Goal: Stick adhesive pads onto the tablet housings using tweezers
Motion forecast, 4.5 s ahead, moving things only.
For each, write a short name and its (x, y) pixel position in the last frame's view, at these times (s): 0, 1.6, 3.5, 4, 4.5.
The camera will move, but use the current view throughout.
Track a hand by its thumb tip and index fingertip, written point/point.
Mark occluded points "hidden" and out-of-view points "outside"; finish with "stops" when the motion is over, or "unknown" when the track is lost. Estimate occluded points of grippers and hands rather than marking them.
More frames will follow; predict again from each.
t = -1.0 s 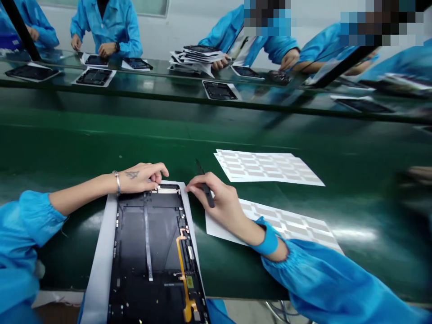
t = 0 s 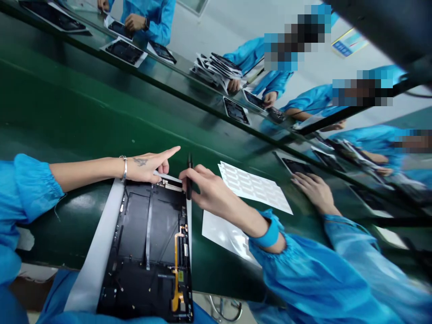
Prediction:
black tweezers: (189, 177) (218, 160) (178, 142) (186, 156) (197, 173)
black tablet housing on white liner: (149, 249) (133, 114) hidden hidden (55, 47)
left hand: (158, 180)/(179, 147) (133, 82)/(126, 81) unknown
right hand: (190, 188)/(180, 186) (218, 153)/(207, 151) (167, 144)/(170, 142) unknown

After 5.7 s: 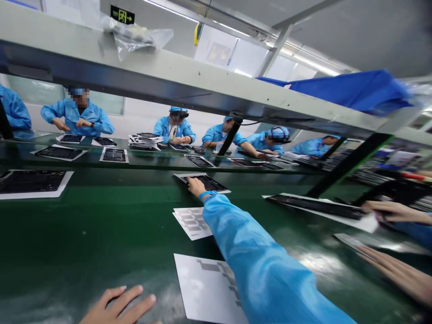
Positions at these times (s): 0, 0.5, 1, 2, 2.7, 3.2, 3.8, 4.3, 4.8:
black tweezers: hidden (161, 221) (286, 268) (235, 249) (230, 245) (240, 237) (150, 237) stops
black tablet housing on white liner: (204, 183) (145, 212) outside outside stops
small pale adhesive pad: hidden hidden hidden (240, 268) (240, 268) (219, 253) (140, 266) stops
right hand: (183, 185)/(185, 180) (166, 223)/(150, 218) (265, 259)/(254, 262) (224, 246)/(224, 254) (219, 244)/(221, 254) (233, 236)/(231, 243) (138, 236)/(144, 248) (141, 237)/(152, 252) (141, 238)/(152, 254)

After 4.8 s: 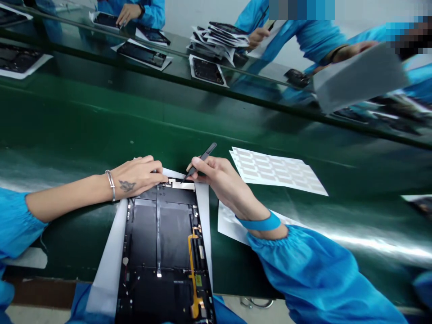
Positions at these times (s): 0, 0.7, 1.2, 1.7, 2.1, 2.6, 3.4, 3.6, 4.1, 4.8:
black tweezers: (200, 161) (200, 161) (200, 162) (202, 160) (200, 160) (200, 161) (199, 160) (199, 160) (199, 170) (198, 177)
right hand: (190, 157)/(194, 175) (189, 157)/(196, 176) (190, 157)/(195, 175) (192, 156)/(198, 175) (188, 157)/(197, 176) (189, 157)/(195, 175) (187, 157)/(192, 174) (187, 157)/(189, 172) (186, 169)/(179, 177) (185, 176)/(177, 179)

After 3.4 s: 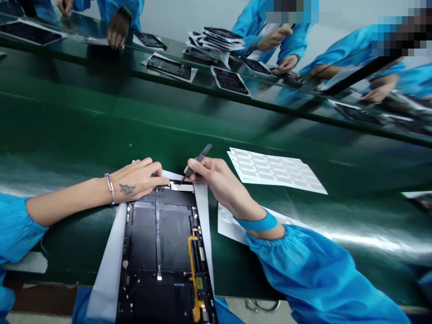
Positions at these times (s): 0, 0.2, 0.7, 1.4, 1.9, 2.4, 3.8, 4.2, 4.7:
black tweezers: (197, 162) (197, 162) (197, 172) (196, 179) (222, 175) (222, 176) (203, 181) (216, 183) (244, 171)
left hand: (152, 183)/(166, 185) (150, 182)/(164, 184) (151, 182)/(164, 183) (151, 182)/(163, 183) (159, 183)/(169, 184) (159, 184)/(168, 185) (155, 185)/(167, 188) (155, 186)/(165, 189) (171, 181)/(172, 180)
right hand: (185, 159)/(191, 176) (184, 159)/(187, 174) (184, 171)/(178, 179) (184, 178)/(176, 181) (214, 170)/(206, 180) (211, 171)/(203, 180) (191, 180)/(182, 190) (203, 182)/(197, 189) (231, 168)/(219, 168)

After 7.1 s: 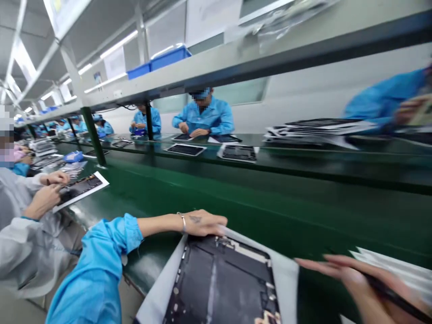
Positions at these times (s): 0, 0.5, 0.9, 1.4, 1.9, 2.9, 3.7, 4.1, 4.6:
black tablet housing on white liner: (223, 288) (212, 167) (166, 161) stops
black tablet housing on white liner: outside outside outside outside outside (223, 298) (230, 305) stops
left hand: (221, 234)/(217, 232) (199, 162)/(194, 157) (216, 190)/(220, 180) (233, 245)/(254, 236) (242, 218)/(263, 207) outside unknown

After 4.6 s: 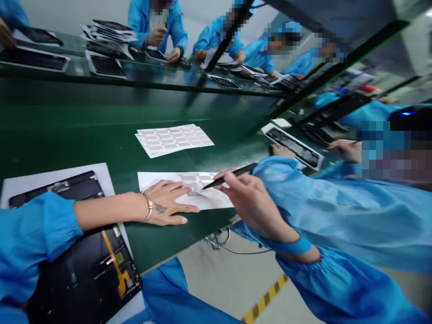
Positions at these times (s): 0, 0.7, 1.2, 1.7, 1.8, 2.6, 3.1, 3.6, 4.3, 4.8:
black tweezers: (228, 176) (90, 164) (90, 164) (90, 166) (90, 166) (91, 164) (94, 165) (104, 160) (94, 178) (94, 182)
small pale adhesive pad: (196, 188) (78, 192) (85, 192) (84, 192) (84, 192) (86, 191) (77, 188) (79, 191) stops
left hand: (186, 222)/(197, 211) (70, 197)/(79, 192) (74, 196)/(80, 198) stops
right hand: (220, 170)/(213, 180) (72, 164)/(88, 175) (75, 166)/(96, 178) (76, 166)/(97, 178) (76, 166)/(97, 178) (75, 166)/(97, 177) (75, 168)/(93, 178) (88, 163)/(98, 174) (78, 182)/(84, 189) (83, 186)/(80, 190)

